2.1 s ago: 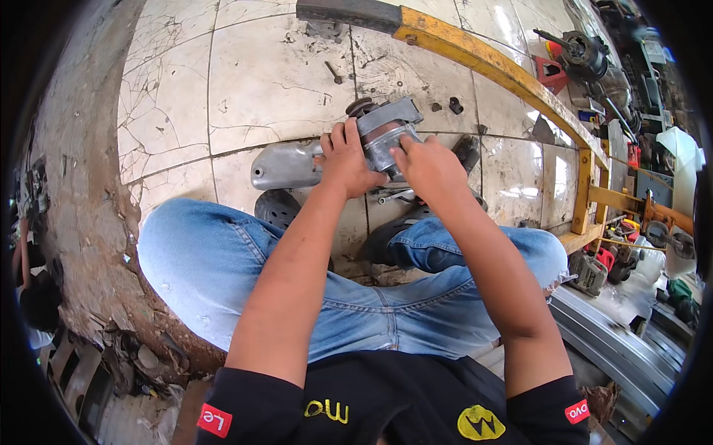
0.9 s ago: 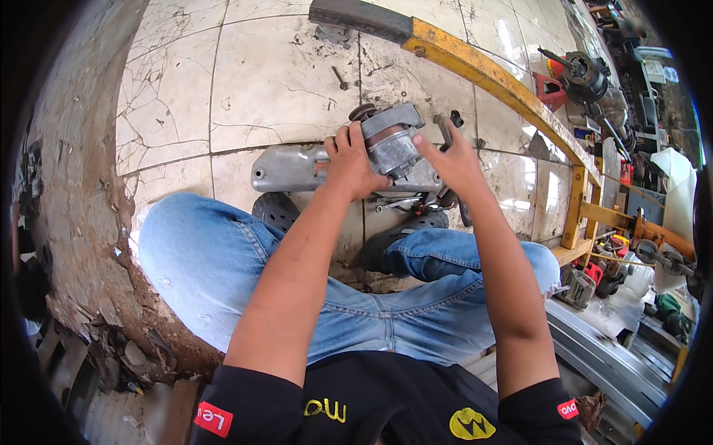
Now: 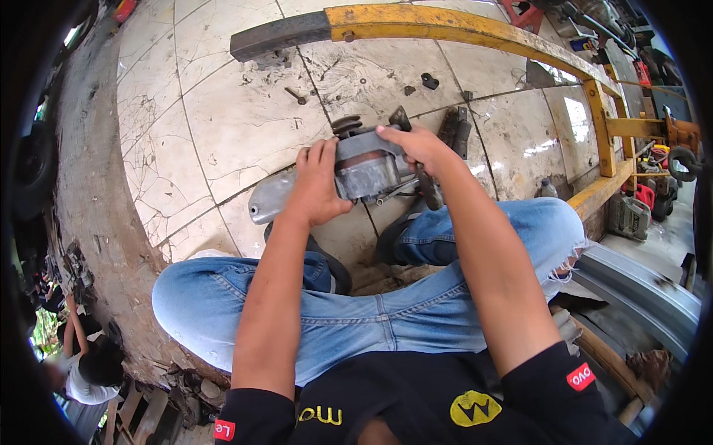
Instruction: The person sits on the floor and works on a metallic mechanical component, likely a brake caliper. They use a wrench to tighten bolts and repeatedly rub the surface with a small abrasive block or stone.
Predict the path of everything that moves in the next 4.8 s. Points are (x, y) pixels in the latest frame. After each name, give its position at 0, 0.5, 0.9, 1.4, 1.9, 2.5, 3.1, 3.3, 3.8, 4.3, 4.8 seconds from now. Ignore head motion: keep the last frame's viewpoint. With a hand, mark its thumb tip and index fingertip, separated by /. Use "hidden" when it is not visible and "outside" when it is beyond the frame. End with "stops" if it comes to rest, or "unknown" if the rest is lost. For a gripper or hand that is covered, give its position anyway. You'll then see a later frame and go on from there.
grey metal alternator with pulley: (364, 162) (359, 162) (352, 161) (356, 174) (365, 168) stops
flat metal scraper with dark handle: (412, 150) (403, 140) (395, 149) (399, 162) (421, 159) (410, 186) (395, 193) (390, 199) (387, 195) (385, 192) (383, 187)
left hand: (347, 202)/(335, 140) (345, 203)/(324, 140) (347, 205)/(312, 141) (347, 221)/(318, 156) (356, 211)/(324, 147) (364, 212)/(326, 146) (363, 209)/(330, 148) stops
right hand: (376, 130)/(388, 141) (369, 129)/(386, 136) (363, 131)/(379, 127) (369, 146)/(394, 139) (393, 143)/(409, 134) (398, 192)/(417, 158) (394, 210)/(402, 181) (391, 214)/(394, 186) (386, 210)/(388, 189) (384, 211)/(387, 190) (381, 206)/(387, 188)

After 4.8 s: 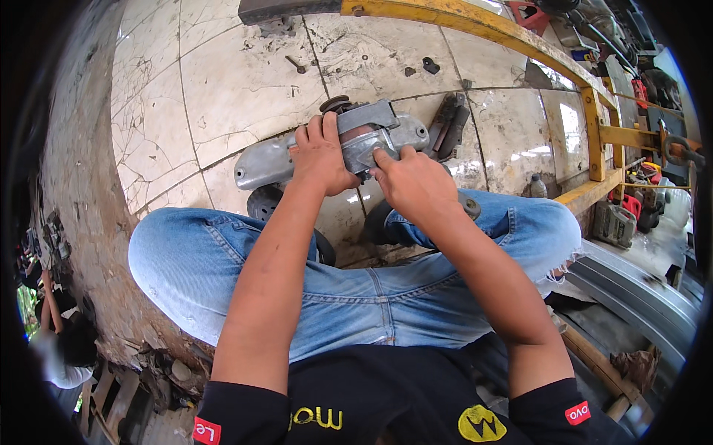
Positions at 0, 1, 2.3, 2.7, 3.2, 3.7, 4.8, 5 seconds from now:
flat metal scraper with dark handle: (381, 156) (381, 162) (379, 163) (378, 175) (379, 165) stops
right hand: (378, 174)/(384, 158) (377, 177)/(387, 166) (372, 187)/(381, 168) (374, 192)/(380, 171) (372, 183)/(381, 163) (374, 187)/(385, 167) (370, 183)/(381, 164) (371, 182)/(378, 161)

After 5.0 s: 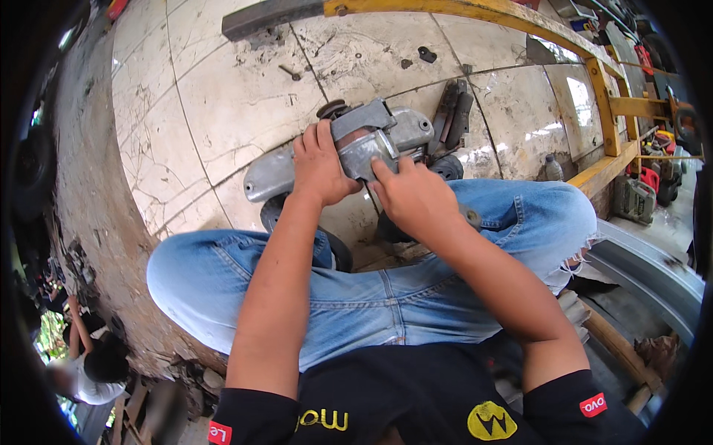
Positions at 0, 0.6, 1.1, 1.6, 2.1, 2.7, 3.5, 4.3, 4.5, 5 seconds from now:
flat metal scraper with dark handle: (379, 166) (371, 166) (370, 160) (371, 159) (373, 162) (377, 158) (380, 167) (382, 149) (404, 141) (408, 134)
right hand: (374, 183)/(379, 160) (365, 185)/(373, 166) (364, 180)/(372, 161) (365, 180)/(374, 164) (368, 181)/(376, 167) (372, 180)/(380, 168) (370, 184)/(379, 166) (380, 153)/(384, 143) (411, 118)/(394, 129) (412, 117)/(396, 120)

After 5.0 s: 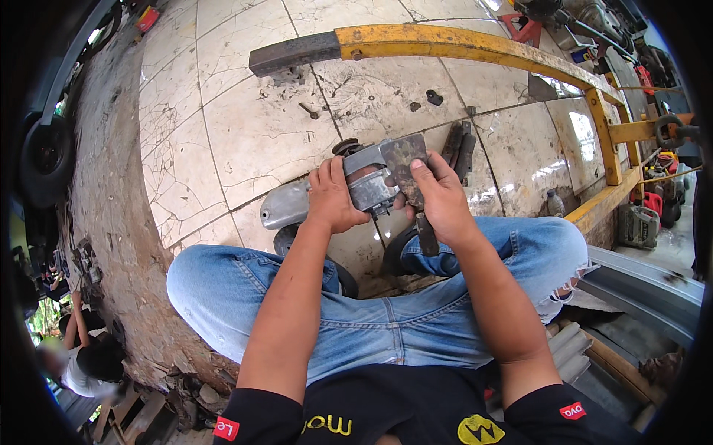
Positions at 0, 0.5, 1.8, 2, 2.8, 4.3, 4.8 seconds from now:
flat metal scraper with dark handle: (410, 175) (409, 185) (403, 187) (403, 185) (402, 187) (408, 195) (405, 194)
right hand: (414, 159)/(400, 162) (397, 184)/(417, 159) (387, 183)/(409, 163) (386, 184)/(406, 160) (386, 186)/(407, 168) (392, 192)/(411, 173) (391, 196)/(407, 175)

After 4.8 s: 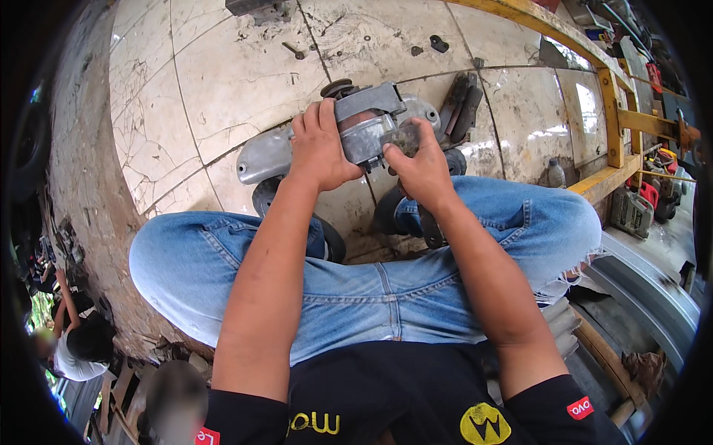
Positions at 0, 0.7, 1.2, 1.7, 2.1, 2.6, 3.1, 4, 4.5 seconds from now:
flat metal scraper with dark handle: (404, 146) (404, 145) (411, 137) (400, 116) (402, 116) (399, 121) (401, 119) (398, 123) (400, 116)
right hand: (388, 147)/(406, 124) (387, 145)/(406, 122) (392, 134)/(413, 113) (379, 124)/(402, 116) stops

